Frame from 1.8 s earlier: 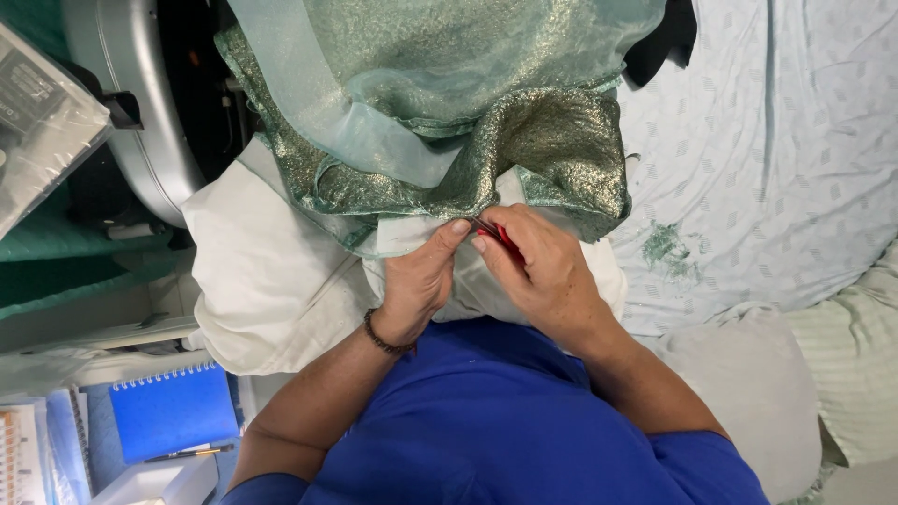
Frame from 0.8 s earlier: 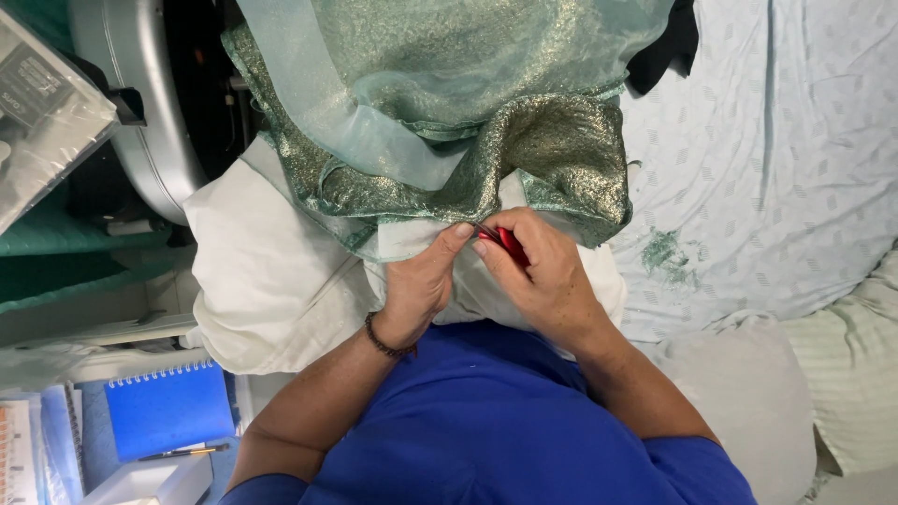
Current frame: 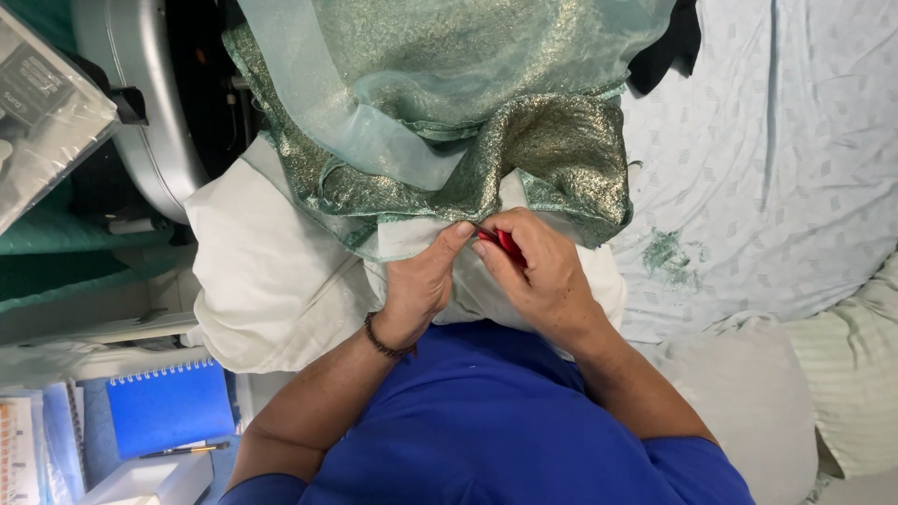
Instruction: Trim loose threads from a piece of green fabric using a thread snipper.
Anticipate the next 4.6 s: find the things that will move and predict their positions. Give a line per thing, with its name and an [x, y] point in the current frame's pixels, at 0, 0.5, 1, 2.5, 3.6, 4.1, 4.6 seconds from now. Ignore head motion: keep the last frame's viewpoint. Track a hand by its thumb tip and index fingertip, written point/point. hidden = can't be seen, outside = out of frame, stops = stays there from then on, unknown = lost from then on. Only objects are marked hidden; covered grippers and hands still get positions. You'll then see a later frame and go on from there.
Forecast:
red thread snipper: [502, 243] [503, 243] [499, 245] [523, 236] [506, 246] stops
left hand: [471, 224]/[443, 180] [470, 228]/[443, 187] [468, 230]/[442, 189] [466, 224]/[444, 185] [477, 230]/[465, 205] [477, 231]/[465, 204] [476, 229]/[462, 196]

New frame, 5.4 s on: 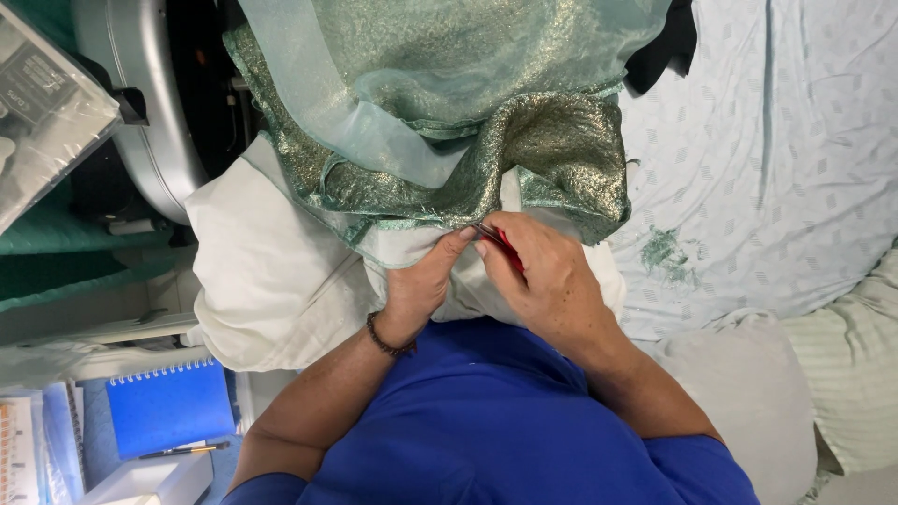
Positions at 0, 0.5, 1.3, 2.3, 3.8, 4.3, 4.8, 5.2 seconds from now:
left hand: [477, 231]/[460, 198] [474, 227]/[461, 199] [474, 230]/[461, 200] [473, 228]/[462, 204] [473, 224]/[471, 214] stops

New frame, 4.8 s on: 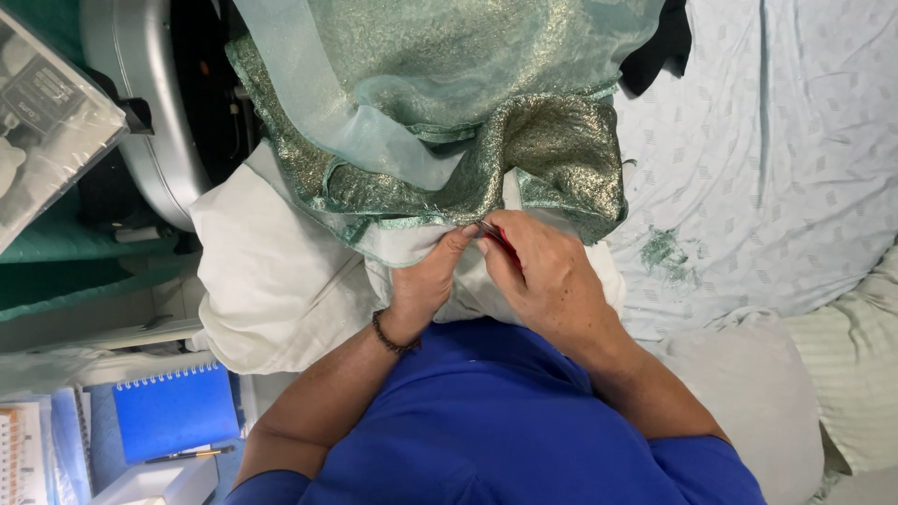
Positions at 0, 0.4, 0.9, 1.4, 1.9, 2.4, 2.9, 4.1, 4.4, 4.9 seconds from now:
red thread snipper: [504, 243] [500, 245] [498, 244] [499, 244] [499, 241] [500, 241] [503, 245] [524, 211] [530, 213] [528, 237]
left hand: [478, 226]/[472, 207] [475, 222]/[472, 209] [473, 227]/[461, 199] [474, 228]/[466, 205] [475, 227]/[463, 201] [469, 224]/[462, 203] [471, 223]/[461, 199] [462, 224]/[447, 192] [477, 220]/[450, 175] [472, 222]/[444, 180]
right hand: [488, 236]/[484, 229] [484, 241]/[485, 231] [481, 241]/[481, 231] [483, 243]/[480, 234] [483, 241]/[480, 230] [484, 239]/[481, 228] [482, 240]/[480, 229] [488, 212]/[486, 206] [497, 208]/[491, 179] [497, 232]/[498, 217]

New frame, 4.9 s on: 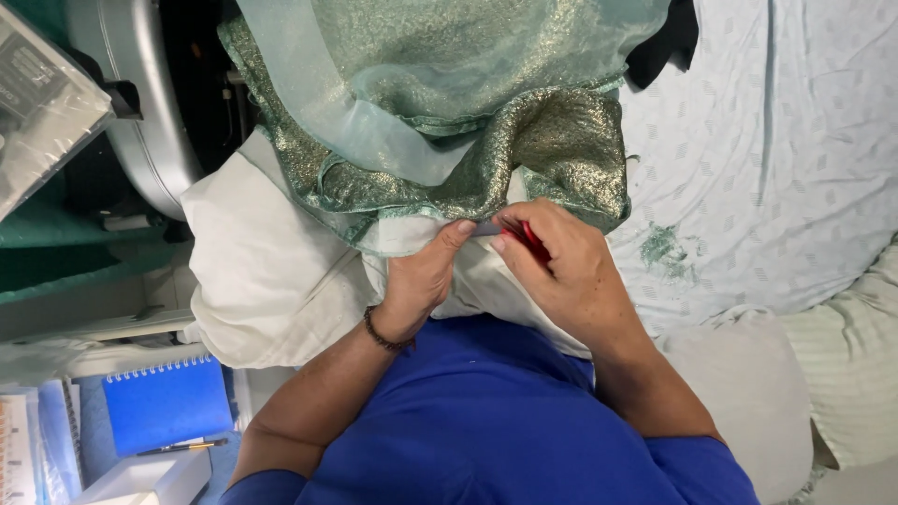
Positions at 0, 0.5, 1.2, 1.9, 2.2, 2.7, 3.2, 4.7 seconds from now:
shimmery green and gold fabric: [441, 112] [430, 116] [422, 117] [433, 113] stops
red thread snipper: [529, 240] [521, 224] [517, 236] [509, 236] stops
left hand: [470, 222]/[442, 179] [484, 221]/[462, 175] [476, 214]/[454, 173] stops
right hand: [498, 234]/[498, 219] [490, 209]/[487, 200] [485, 231]/[485, 215] stops

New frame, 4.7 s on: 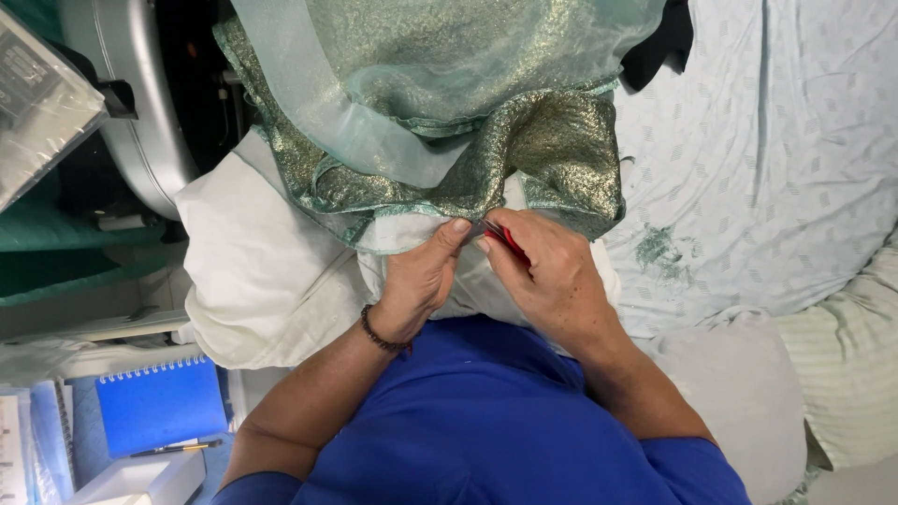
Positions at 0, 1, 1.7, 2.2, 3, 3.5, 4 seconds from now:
red thread snipper: [507, 240] [505, 239] [508, 240] [510, 241] [513, 245] [521, 241] [543, 228]
left hand: [474, 213]/[449, 169] [471, 212]/[446, 172] [475, 217]/[450, 172] [476, 226]/[453, 184] [476, 226]/[459, 190] [473, 227]/[462, 193] [465, 218]/[450, 187]
right hand: [486, 234]/[486, 221] [483, 236]/[484, 224] [485, 237]/[494, 224] [486, 240]/[494, 224] [487, 244]/[495, 228] [494, 240]/[501, 224] [520, 231]/[527, 206]

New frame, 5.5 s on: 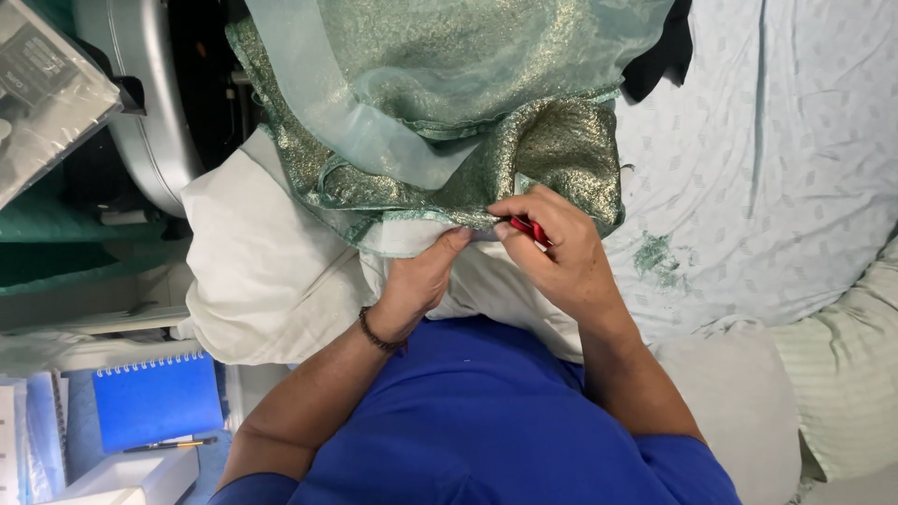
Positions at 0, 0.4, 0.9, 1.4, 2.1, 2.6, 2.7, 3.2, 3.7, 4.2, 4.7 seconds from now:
red thread snipper: [530, 230] [541, 227] [554, 231] [552, 241] [523, 246] stops
left hand: [469, 228]/[454, 191] [476, 230]/[466, 196] [490, 224]/[473, 182] [487, 223]/[467, 181] [490, 227]/[468, 180] [492, 225]/[467, 178] [491, 226]/[466, 179] [492, 226]/[468, 179] stops
right hand: [499, 225]/[489, 211] [510, 221]/[502, 213] [520, 221]/[514, 211] [524, 235]/[539, 212] [498, 243]/[504, 223] stops

